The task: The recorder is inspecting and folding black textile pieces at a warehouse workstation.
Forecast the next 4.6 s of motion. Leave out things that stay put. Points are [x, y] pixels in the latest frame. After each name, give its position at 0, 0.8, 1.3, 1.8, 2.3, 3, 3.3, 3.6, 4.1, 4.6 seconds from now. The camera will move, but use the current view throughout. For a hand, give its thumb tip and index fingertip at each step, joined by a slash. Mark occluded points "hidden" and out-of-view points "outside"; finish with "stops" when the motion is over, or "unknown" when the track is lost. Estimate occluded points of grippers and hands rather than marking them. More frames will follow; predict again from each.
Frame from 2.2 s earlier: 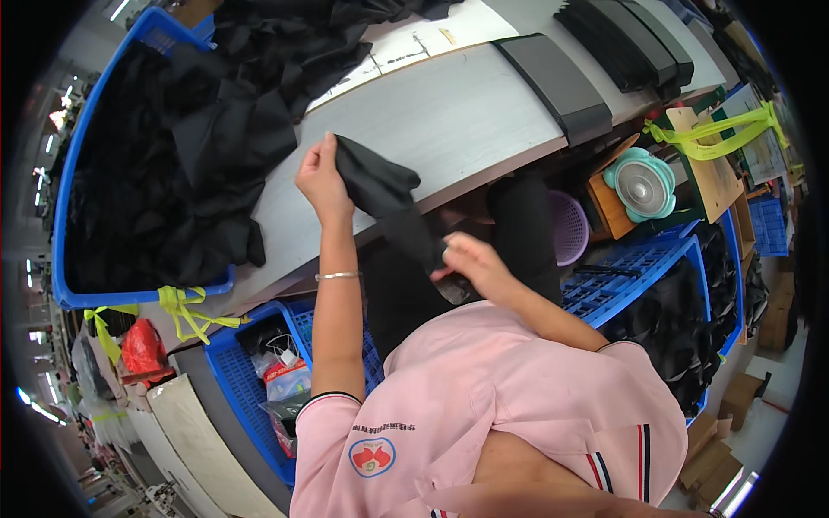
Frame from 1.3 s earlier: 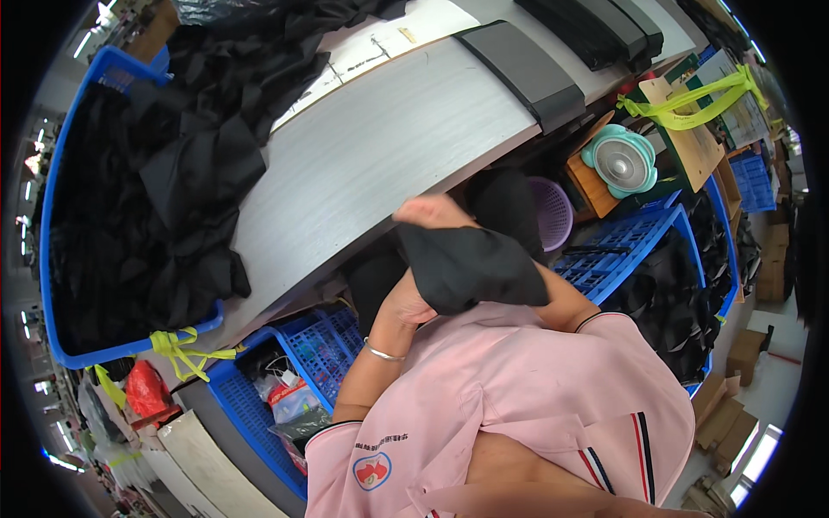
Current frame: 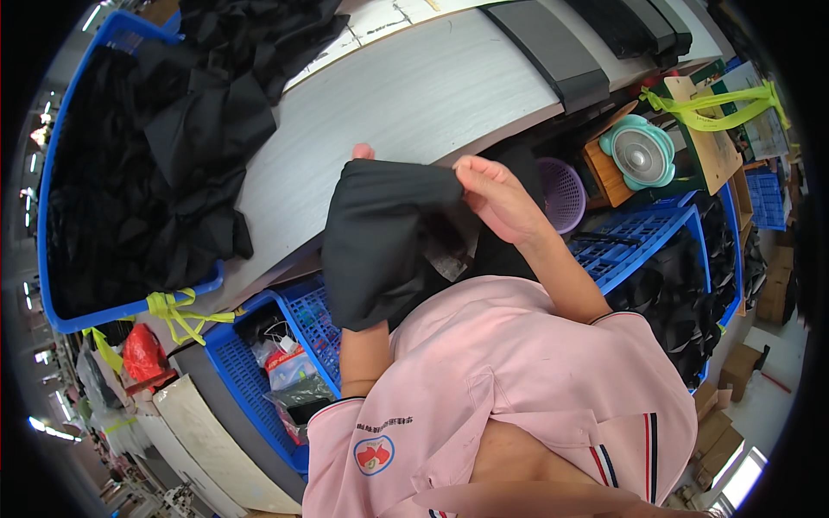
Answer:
black fabric sleeve with strap: [378, 233] [379, 222] [382, 228] [380, 151] [407, 105] [407, 101] [396, 107] [414, 98] [388, 79] [396, 71]
left hand: [412, 186]/[409, 165] [423, 221]/[416, 192] [394, 220]/[392, 196] [370, 201]/[370, 182] [362, 182]/[349, 165] [424, 142]/[421, 125] [396, 144]/[393, 133] [394, 141]/[391, 130] [378, 139]/[361, 136] [458, 252]/[508, 293]
right hand: [458, 167]/[458, 182] [430, 187]/[426, 144] [438, 196]/[432, 189] [456, 76]/[440, 75] [498, 127]/[485, 129] [446, 143]/[456, 138] [443, 138]/[435, 132] [416, 149]/[417, 136] [437, 126]/[445, 120] [539, 59]/[554, 49]

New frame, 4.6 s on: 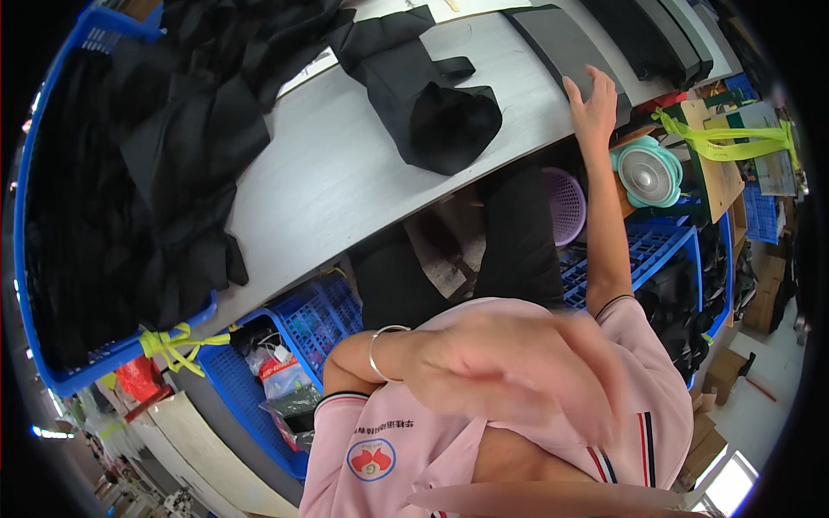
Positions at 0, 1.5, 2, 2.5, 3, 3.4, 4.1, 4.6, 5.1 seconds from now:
black fabric sleeve with strap: [417, 93] [417, 93] [429, 85] [457, 155] [505, 179] [510, 189] [466, 135] [443, 139] [441, 147]
flat black stiffener panel: [570, 62] [451, 209] [457, 189] hidden hidden hidden hidden hidden hidden
left hand: [531, 416]/[561, 434] [497, 244]/[488, 215] [405, 154]/[412, 117] [480, 252]/[507, 223] [478, 259]/[470, 223] [477, 256]/[495, 235] [416, 232]/[416, 204] [448, 223]/[452, 220] [418, 233]/[405, 229]
right hand: [567, 81]/[583, 72] [512, 279]/[517, 238] [505, 242]/[504, 208] [463, 199]/[468, 186] [521, 168]/[494, 158] [532, 177]/[500, 169] [472, 185]/[465, 167] [438, 221]/[430, 191] [434, 233]/[430, 210]

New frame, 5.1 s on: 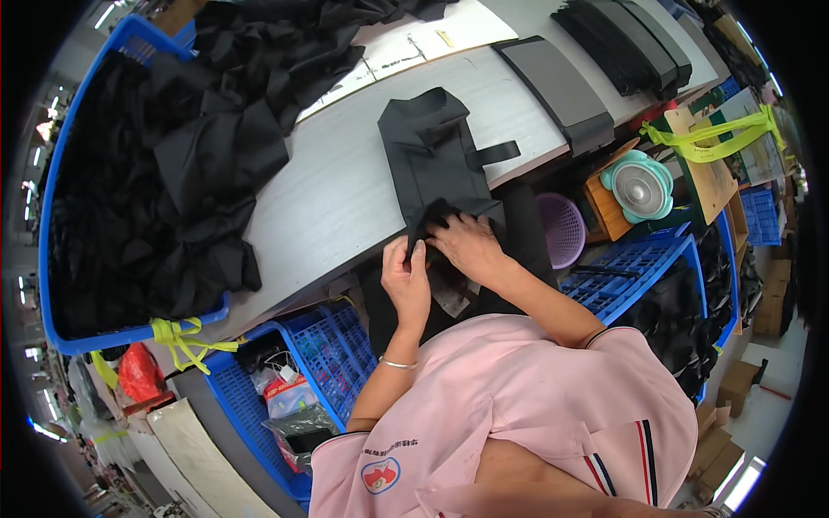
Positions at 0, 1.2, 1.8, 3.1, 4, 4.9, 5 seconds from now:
black fabric sleeve with strap: [437, 163] [631, 275] hidden hidden hidden hidden hidden
black fabric sleeve with strap: hidden hidden hidden [308, 81] [360, 135] [421, 190] [476, 202]
left hand: [419, 244]/[407, 241] [493, 373]/[501, 344] [426, 497]/[425, 465] [349, 445]/[391, 431] [398, 234]/[356, 196] [478, 272]/[483, 257] [520, 298]/[525, 287]
right hand: [434, 246]/[431, 226] [653, 278]/[647, 271] [586, 195]/[585, 187] [345, 66]/[335, 52] [385, 183]/[371, 172] [388, 203]/[385, 191] [414, 113]/[401, 112]

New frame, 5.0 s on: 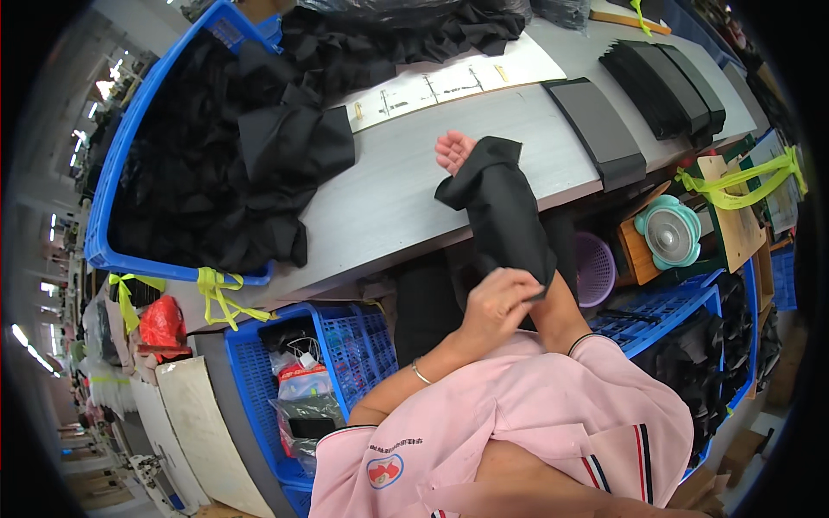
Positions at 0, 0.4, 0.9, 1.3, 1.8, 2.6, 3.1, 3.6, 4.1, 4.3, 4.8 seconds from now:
black fabric sleeve with strap: [503, 215] [504, 235] [528, 205] [508, 199] [493, 200] [480, 233] [476, 260] [498, 274] [423, 272] [417, 275] [434, 280]
left hand: [532, 303]/[537, 291] [450, 211]/[448, 213] [550, 299]/[526, 239] [481, 228]/[493, 232] [444, 172]/[458, 179] [453, 187]/[459, 193] [430, 211]/[448, 217] [465, 264]/[488, 251] [415, 181]/[415, 174] [421, 214]/[414, 190] [446, 220]/[447, 208]
right hand: [457, 134]/[446, 132] [467, 162]/[448, 158] [490, 153]/[478, 157] [483, 167]/[475, 159] [477, 221]/[473, 225] [480, 213]/[500, 171] [483, 218]/[471, 209] [439, 264]/[436, 270] [466, 302]/[464, 302] [485, 247]/[490, 247] [494, 221]/[486, 226]

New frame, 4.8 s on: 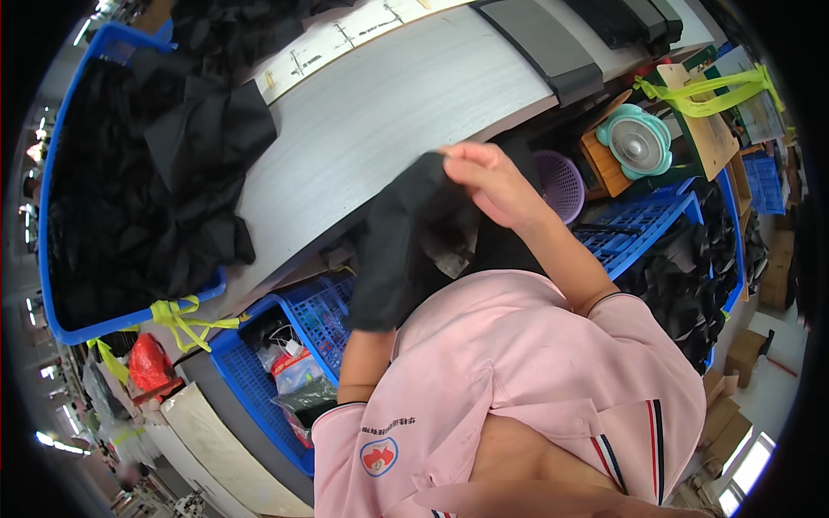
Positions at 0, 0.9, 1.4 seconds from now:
black fabric sleeve with strap: [395, 241] [382, 223] [386, 94]
left hand: [395, 171]/[395, 156] [369, 192]/[389, 173] [380, 184]/[381, 170]
right hand: [449, 164]/[441, 172] [452, 227]/[454, 220] [447, 65]/[446, 53]

